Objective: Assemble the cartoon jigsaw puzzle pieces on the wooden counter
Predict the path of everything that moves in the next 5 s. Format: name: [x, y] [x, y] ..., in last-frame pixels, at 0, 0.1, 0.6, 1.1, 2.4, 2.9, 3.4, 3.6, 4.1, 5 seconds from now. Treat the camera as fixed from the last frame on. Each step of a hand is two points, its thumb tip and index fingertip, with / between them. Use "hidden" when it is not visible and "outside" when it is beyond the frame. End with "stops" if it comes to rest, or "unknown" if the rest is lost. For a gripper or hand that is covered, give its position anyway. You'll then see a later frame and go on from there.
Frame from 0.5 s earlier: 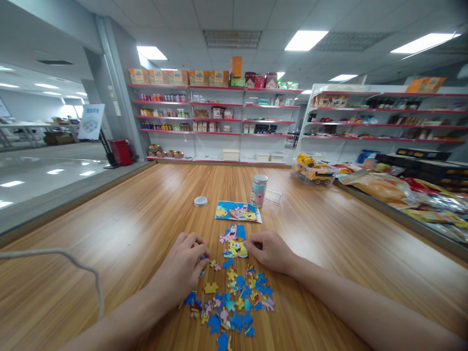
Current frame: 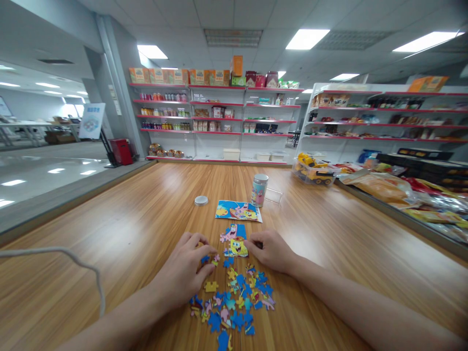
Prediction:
pink puzzle piece: [217, 257] [217, 258] [219, 254] [223, 246] hidden hidden hidden hidden hidden hidden
left hand: [212, 263]/[217, 260] [212, 263]/[219, 259] [217, 253]/[221, 254] [222, 254]/[232, 253] [223, 260]/[233, 253] [227, 268]/[235, 255] [226, 271]/[234, 253] [228, 271]/[235, 250] [231, 273]/[235, 250] [233, 278]/[236, 248]
right hand: [245, 242]/[260, 253] [245, 242]/[260, 253] [242, 252]/[237, 245] [242, 251]/[237, 246] [244, 248]/[237, 245] stops

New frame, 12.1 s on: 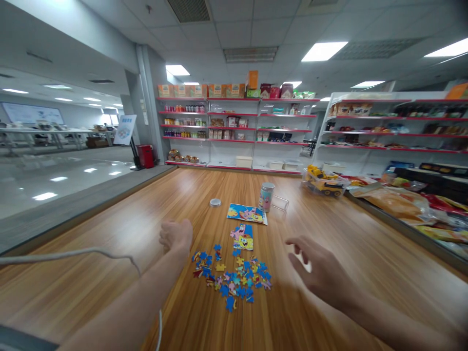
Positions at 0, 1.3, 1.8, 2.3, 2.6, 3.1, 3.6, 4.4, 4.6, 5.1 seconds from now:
right hand: [291, 253]/[286, 245] [254, 233]/[253, 233] [249, 241]/[249, 243] [248, 245]/[245, 241] [248, 245]/[245, 242] [250, 243]/[250, 247] [250, 242]/[257, 252] [250, 242]/[252, 248] stops

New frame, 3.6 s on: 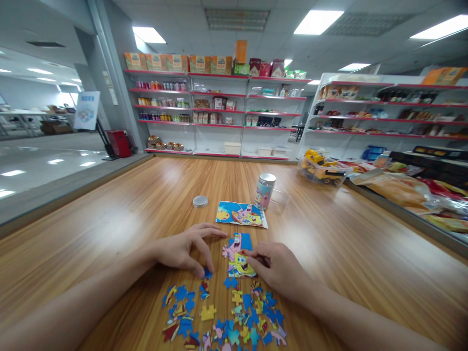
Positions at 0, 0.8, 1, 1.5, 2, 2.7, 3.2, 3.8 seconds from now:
blue puzzle piece: [208, 275] [211, 267] [212, 267] [213, 264] [213, 263] [214, 263] [214, 263] hidden
left hand: [207, 285]/[215, 274] [213, 280]/[213, 266] [212, 279]/[213, 266] [213, 273]/[213, 263] [213, 271]/[212, 262] [209, 256]/[212, 251] [189, 235]/[177, 238] [221, 265]/[220, 275]
right hand: [249, 257]/[258, 268] [249, 257]/[251, 264] [250, 257]/[249, 263] [251, 260]/[250, 263] [251, 259]/[249, 263] [251, 260]/[249, 264] [251, 260]/[248, 262] [240, 294]/[226, 290]

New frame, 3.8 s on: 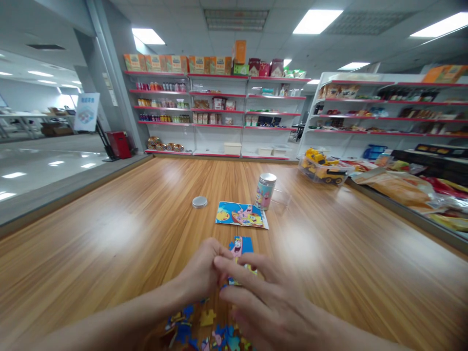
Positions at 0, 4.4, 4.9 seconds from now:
right hand: [240, 298]/[226, 294] [257, 219]/[252, 222] [255, 226]/[249, 230]

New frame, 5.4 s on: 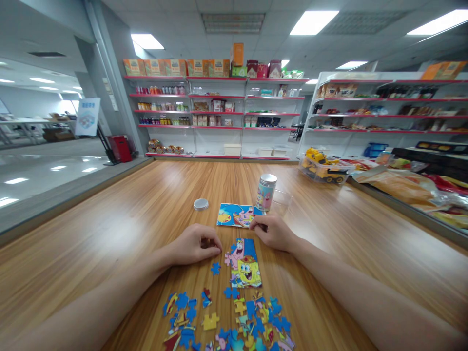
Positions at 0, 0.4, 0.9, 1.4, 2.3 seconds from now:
blue puzzle piece: [216, 268] [216, 268] [216, 269] [217, 263] [222, 240]
left hand: [220, 251]/[221, 253] [221, 254]/[220, 255] [219, 273]/[222, 265] [220, 265]/[222, 263] [219, 241]/[222, 242]
right hand: [256, 228]/[251, 232] [257, 228]/[252, 232] [256, 228]/[252, 232] [256, 228]/[252, 233] [250, 243]/[248, 242]

